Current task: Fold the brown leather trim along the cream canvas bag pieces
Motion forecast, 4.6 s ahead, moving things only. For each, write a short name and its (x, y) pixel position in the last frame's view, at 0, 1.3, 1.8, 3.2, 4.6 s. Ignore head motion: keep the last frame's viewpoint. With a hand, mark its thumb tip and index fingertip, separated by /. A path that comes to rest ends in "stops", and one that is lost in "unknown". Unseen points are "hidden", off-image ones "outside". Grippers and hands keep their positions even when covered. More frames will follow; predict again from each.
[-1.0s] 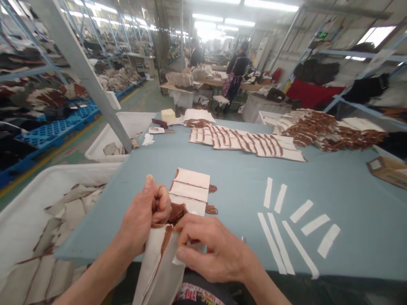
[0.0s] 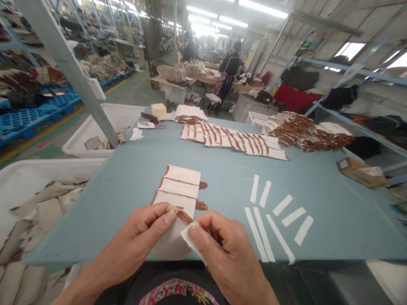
cream canvas bag piece with brown leather trim: (172, 237) (165, 242) (158, 228) (162, 229) (181, 249)
white fabric strip: (192, 239) (182, 241) (188, 246) (180, 250) (187, 287)
left hand: (180, 212)/(185, 232) (180, 219)/(176, 234) (175, 230)/(182, 238) (180, 223)/(172, 237) (181, 246)/(167, 264)
right hand: (191, 226)/(195, 245) (186, 215)/(186, 231) (183, 222)/(190, 236) (179, 228)/(182, 236) (185, 243)/(180, 254)

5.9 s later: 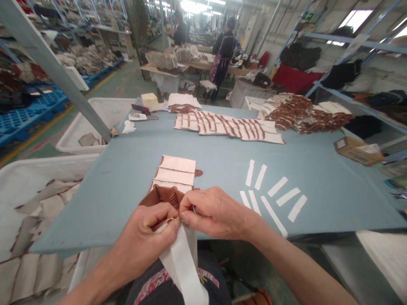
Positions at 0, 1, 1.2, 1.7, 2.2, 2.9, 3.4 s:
cream canvas bag piece with brown leather trim: (169, 225) (170, 216) (169, 213) (171, 214) (164, 214) (163, 209) (158, 219)
white fabric strip: (184, 269) (186, 260) (186, 257) (188, 251) (185, 250) (176, 249) (174, 250)
left hand: (179, 221)/(168, 236) (173, 218)/(175, 227) (166, 223)/(179, 227) (169, 224)/(184, 218) unknown
right hand: (186, 215)/(186, 223) (185, 223)/(185, 228) (182, 223)/(182, 227) (181, 219)/(183, 221) (185, 220)/(185, 227) (175, 219)/(175, 227) (170, 214)/(186, 228)

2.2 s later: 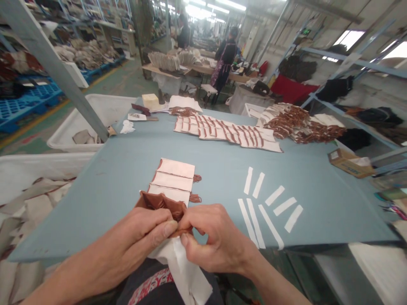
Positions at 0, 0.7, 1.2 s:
cream canvas bag piece with brown leather trim: (167, 230) (166, 225) (162, 240)
white fabric strip: (189, 274) (181, 274) (180, 278)
right hand: (189, 238)/(190, 247) (178, 236)/(179, 247) (174, 233)/(191, 249)

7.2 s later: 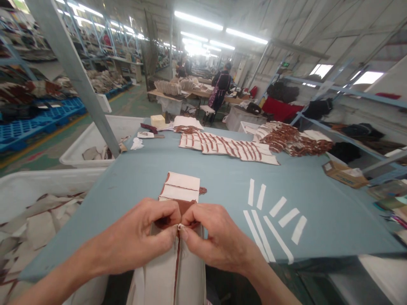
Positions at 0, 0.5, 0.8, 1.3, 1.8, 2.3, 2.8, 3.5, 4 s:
cream canvas bag piece with brown leather trim: (172, 264) (172, 277) (181, 282) (177, 269) (182, 260) (183, 262) (181, 267) (194, 269) (200, 254)
left hand: (171, 230)/(164, 239) (166, 237)/(167, 250) (171, 241)/(177, 258) (168, 227)/(172, 239) (166, 225)/(175, 242) (174, 227)/(175, 238) (183, 229)/(176, 247) (201, 246)/(183, 250) (170, 219)/(153, 236)
right hand: (184, 230)/(187, 238) (188, 243)/(191, 248) (191, 246)/(199, 249) (185, 231)/(195, 237) (191, 236)/(196, 236) (192, 233)/(192, 239) (199, 235)/(199, 246) (207, 239)/(205, 249) (226, 228)/(227, 231)

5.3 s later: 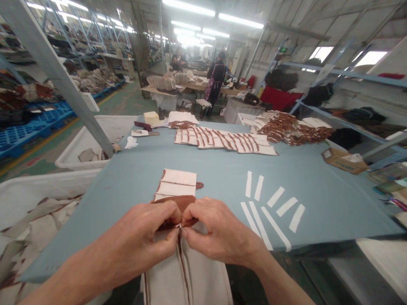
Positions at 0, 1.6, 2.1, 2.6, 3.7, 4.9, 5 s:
cream canvas bag piece with brown leather trim: (183, 264) (180, 271) (186, 252) (177, 244) (183, 236) (190, 228) (190, 228)
left hand: (166, 226)/(173, 236) (175, 235)/(169, 249) unknown
right hand: (186, 229)/(188, 233) (188, 235)/(187, 246) (201, 237)/(202, 233) (197, 236)/(201, 245) (189, 222)/(197, 219) (190, 214)/(192, 214) (190, 214)/(192, 214)

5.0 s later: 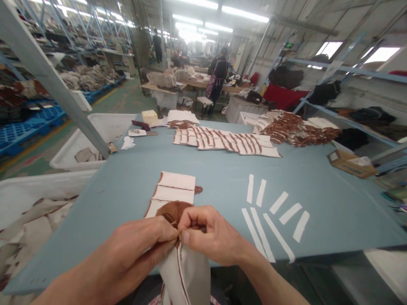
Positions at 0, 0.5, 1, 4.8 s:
cream canvas bag piece with brown leather trim: (182, 261) (176, 258) (168, 253) hidden
white fabric strip: (250, 188) (250, 188) (250, 188) (230, 184)
right hand: (182, 243)/(184, 242) (180, 238)/(185, 243) (170, 242)/(177, 230) (226, 185)/(225, 186)

